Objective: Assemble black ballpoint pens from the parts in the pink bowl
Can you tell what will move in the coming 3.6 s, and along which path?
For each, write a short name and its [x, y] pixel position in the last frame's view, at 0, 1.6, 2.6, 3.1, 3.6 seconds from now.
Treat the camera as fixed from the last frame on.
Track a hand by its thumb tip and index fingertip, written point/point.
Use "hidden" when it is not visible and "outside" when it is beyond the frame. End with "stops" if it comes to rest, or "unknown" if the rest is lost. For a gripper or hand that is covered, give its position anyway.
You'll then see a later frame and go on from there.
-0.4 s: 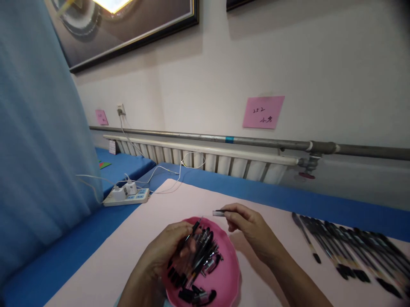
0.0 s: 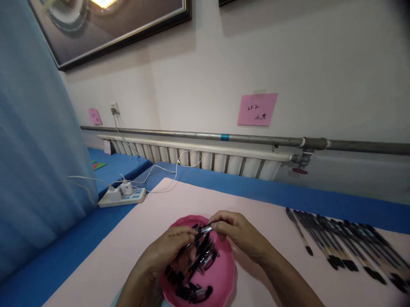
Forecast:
black ballpoint pen: [193, 240] hidden hidden [299, 233] [299, 233]
left hand: [198, 236]/[201, 246] [294, 218]/[285, 212] [307, 237]/[299, 232] [301, 231]/[289, 222] [188, 205]/[184, 203]

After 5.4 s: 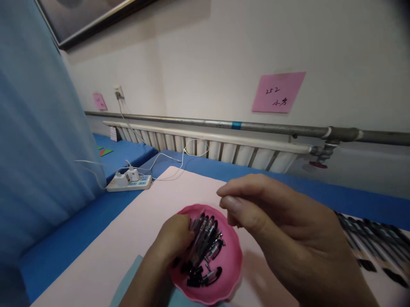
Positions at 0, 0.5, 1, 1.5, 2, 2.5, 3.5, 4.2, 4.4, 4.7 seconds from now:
clear pen barrel: hidden [191, 218] [192, 218] [187, 213] [181, 209] [183, 206] [188, 205] [188, 201] [197, 207] [202, 215]
thin black ink refill: hidden hidden hidden hidden hidden hidden hidden [221, 217] [236, 195] [251, 186]
left hand: [196, 231]/[197, 232] [188, 228]/[190, 230] [188, 227]/[191, 227] [184, 219]/[185, 219] [180, 215]/[181, 215] [181, 214]/[181, 215] [188, 212]/[187, 212] [187, 212]/[188, 208] [195, 221]/[198, 213] [200, 228]/[201, 220]
right hand: [229, 199]/[220, 200] [205, 206]/[200, 214] [226, 207]/[223, 212] [207, 243]/[193, 242] [213, 240]/[212, 255] [207, 234]/[207, 244] [202, 252]/[199, 255] [217, 205]/[213, 200] [226, 194]/[223, 190] [244, 185]/[236, 187]

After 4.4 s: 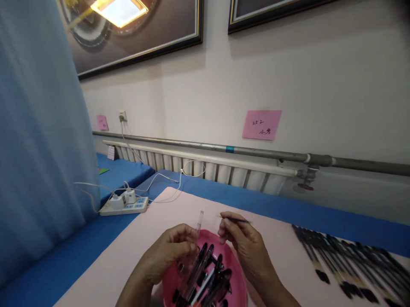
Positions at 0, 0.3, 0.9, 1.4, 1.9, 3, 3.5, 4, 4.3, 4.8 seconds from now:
clear pen barrel: [197, 233] [203, 242] [203, 245] [204, 246] [203, 254] [184, 226] [183, 226] [186, 232] [188, 237] [208, 250]
thin black ink refill: [235, 219] [248, 211] [242, 214] [241, 215] [222, 225] [183, 212] [182, 211] [186, 215] [190, 221] [214, 238]
left hand: [196, 248]/[198, 239] [201, 257]/[202, 248] [202, 257]/[203, 250] [203, 259]/[204, 252] [206, 260]/[206, 254] [186, 223]/[183, 217] [184, 224]/[182, 216] [188, 226]/[186, 218] [192, 236]/[190, 228] [212, 257]/[211, 250]
right hand: [225, 219]/[222, 215] [241, 209]/[235, 212] [236, 212]/[231, 217] [235, 212]/[230, 218] [217, 226]/[214, 226] [215, 257]/[211, 266] [205, 269]/[203, 281] [201, 282]/[198, 286] unknown

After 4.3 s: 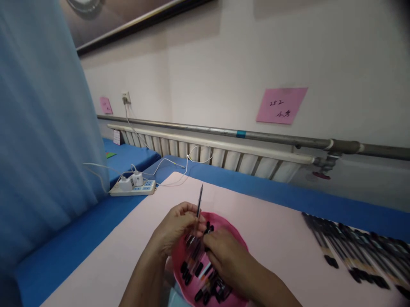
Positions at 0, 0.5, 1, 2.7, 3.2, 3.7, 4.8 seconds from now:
clear pen barrel: [197, 219] [218, 231] [217, 233] [195, 215] [195, 215] [195, 215] [195, 205]
thin black ink refill: [199, 204] [223, 221] [223, 224] hidden hidden hidden hidden
black pen grip sleeve: hidden [239, 202] [236, 204] [202, 196] [202, 197] [202, 197] [180, 193]
left hand: [202, 218]/[198, 211] [222, 239]/[221, 232] [221, 241]/[222, 232] [201, 209]/[204, 208] [200, 209]/[204, 208] [200, 210]/[203, 208] [194, 199]/[191, 200]

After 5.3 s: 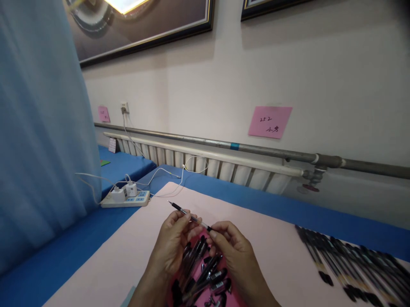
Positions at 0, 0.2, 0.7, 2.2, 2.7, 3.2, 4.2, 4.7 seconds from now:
clear pen barrel: [192, 218] [192, 218] [194, 220] [192, 221] [186, 222] [192, 229] [202, 242] [202, 245]
black pen grip sleeve: [176, 206] [176, 207] [179, 208] [179, 209] [181, 203] [192, 208] [215, 233] [216, 236]
black pen end plug: [209, 229] [210, 229] [212, 232] [208, 237] [192, 245] hidden hidden hidden
left hand: [191, 212]/[189, 213] [194, 212]/[191, 213] [196, 214]/[192, 215] [196, 215]/[192, 218] [187, 215]/[189, 212] [195, 222]/[197, 217] [211, 232]/[207, 251] [214, 236]/[208, 253]
right hand: [210, 229]/[212, 230] [210, 230]/[211, 232] [208, 233]/[208, 232] [208, 238]/[205, 245] [220, 289]/[219, 302] [187, 265]/[184, 260] [233, 225]/[227, 223] [226, 230]/[224, 227]

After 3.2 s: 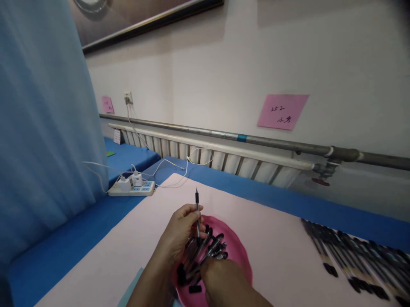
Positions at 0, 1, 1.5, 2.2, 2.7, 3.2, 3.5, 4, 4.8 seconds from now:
clear pen barrel: [198, 218] [208, 230] [209, 233] [214, 230] [215, 229] [214, 228] [216, 229] [213, 229] [212, 228]
black pen grip sleeve: [197, 198] [221, 222] [222, 226] [226, 219] stops
left hand: [201, 212]/[202, 207] [218, 222]/[213, 239] [220, 225]/[214, 241] [222, 220]/[216, 237] [221, 220]/[216, 236] [220, 220]/[215, 236] [221, 221]/[215, 237] [220, 220]/[216, 235] [220, 219]/[217, 234]
right hand: [192, 251]/[190, 247] [240, 215]/[234, 214] [233, 220]/[230, 217] [231, 210]/[226, 208] [230, 211]/[226, 209] [230, 210]/[225, 205] [231, 209]/[226, 206] stops

